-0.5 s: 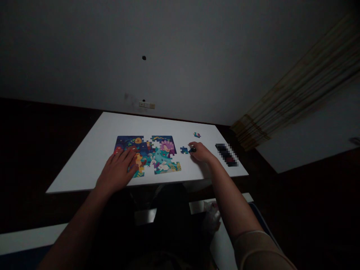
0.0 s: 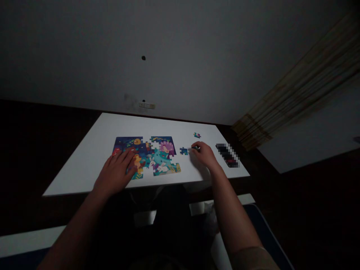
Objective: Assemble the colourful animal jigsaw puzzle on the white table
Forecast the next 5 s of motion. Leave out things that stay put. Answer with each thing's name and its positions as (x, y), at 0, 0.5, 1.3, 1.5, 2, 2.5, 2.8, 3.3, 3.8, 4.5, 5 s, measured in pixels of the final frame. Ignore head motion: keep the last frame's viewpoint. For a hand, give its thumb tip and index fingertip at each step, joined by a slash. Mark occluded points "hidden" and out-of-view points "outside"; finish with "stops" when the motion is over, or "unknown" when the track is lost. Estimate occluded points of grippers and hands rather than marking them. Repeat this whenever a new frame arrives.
dark purple jigsaw piece: (196, 148) (183, 153) (173, 155) stops
right hand: (191, 149)/(191, 149) (182, 151)/(182, 150) (177, 157)/(173, 156) (175, 159)/(171, 155) (174, 159)/(169, 158) (172, 167)/(166, 158) (171, 168)/(165, 157) (172, 168)/(166, 157) (172, 167)/(167, 157) (169, 171)/(165, 156) (194, 138)/(195, 133)

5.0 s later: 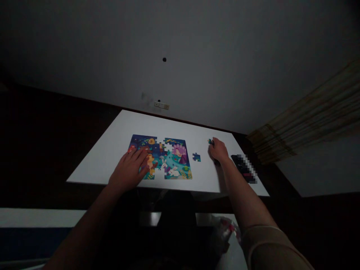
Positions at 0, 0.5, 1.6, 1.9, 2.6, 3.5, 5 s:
teal, white and magenta jigsaw piece: (210, 142) hidden hidden (170, 143) (171, 146) (156, 171) (156, 171)

